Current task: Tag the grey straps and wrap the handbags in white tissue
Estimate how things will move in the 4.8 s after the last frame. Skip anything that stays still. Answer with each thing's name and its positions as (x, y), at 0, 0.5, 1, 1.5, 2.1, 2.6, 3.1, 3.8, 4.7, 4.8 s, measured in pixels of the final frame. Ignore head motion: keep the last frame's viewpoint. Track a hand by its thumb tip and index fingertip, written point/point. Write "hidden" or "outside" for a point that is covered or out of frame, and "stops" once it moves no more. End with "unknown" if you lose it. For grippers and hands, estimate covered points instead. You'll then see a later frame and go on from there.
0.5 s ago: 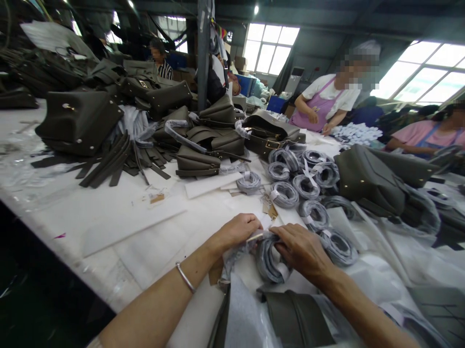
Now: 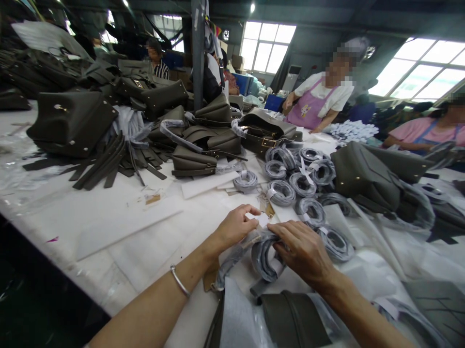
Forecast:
coiled grey strap: (267, 257) (265, 251) (259, 247) (257, 260) (264, 260) (264, 260) (263, 259) stops
left hand: (259, 224)/(261, 220) (263, 217)/(253, 239) (268, 224)/(264, 232) (261, 231)/(250, 235) (267, 234)/(266, 237) (266, 240)/(265, 238) (265, 237)/(264, 234) (263, 233)/(263, 233) (265, 245)/(263, 234) (266, 242)/(263, 231)
right hand: (278, 236)/(269, 230) (277, 234)/(271, 228) (273, 236)/(265, 226) (272, 245)/(263, 248) (269, 237)/(271, 228) (270, 232)/(273, 238) (269, 234)/(270, 237) (267, 243)/(266, 234) (270, 236)/(265, 236) (271, 237)/(264, 235)

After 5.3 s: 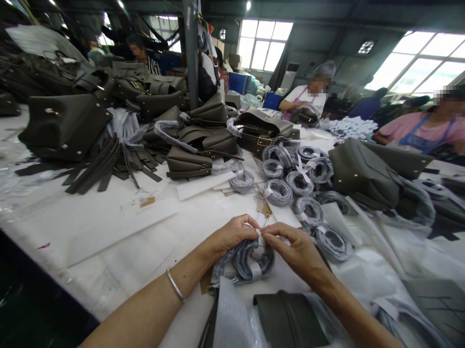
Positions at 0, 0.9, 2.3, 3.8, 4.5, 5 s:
coiled grey strap: (254, 257) (251, 249) (251, 247) (255, 254) (254, 255) (261, 256)
left hand: (261, 237)/(258, 229) (259, 232)/(255, 224) (261, 231)/(255, 223) (260, 241)/(259, 229) (265, 245)/(264, 233) (265, 249)/(266, 237)
right hand: (266, 235)/(262, 238) outside outside unknown

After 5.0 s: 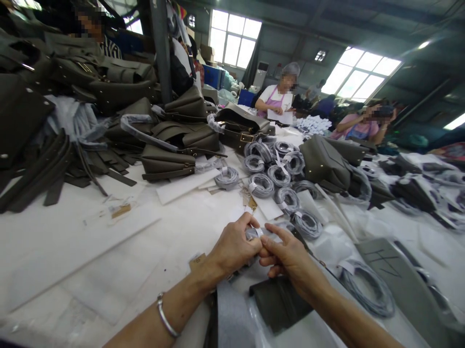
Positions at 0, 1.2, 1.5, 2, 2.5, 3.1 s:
coiled grey strap: (252, 247) (259, 233) (262, 224) stops
olive handbag wrapped in white tissue: (276, 317) (276, 317) (285, 305) (285, 309) (278, 311) (293, 316)
left hand: (256, 240)/(256, 229) (240, 212)/(237, 216) (240, 215)/(238, 218) (239, 212)/(236, 215) (241, 212)/(238, 216) (242, 218)/(235, 215)
right hand: (258, 234)/(264, 227) (260, 219)/(259, 218) (261, 215)/(258, 202) (268, 230)/(262, 202) (293, 315)/(279, 252) outside

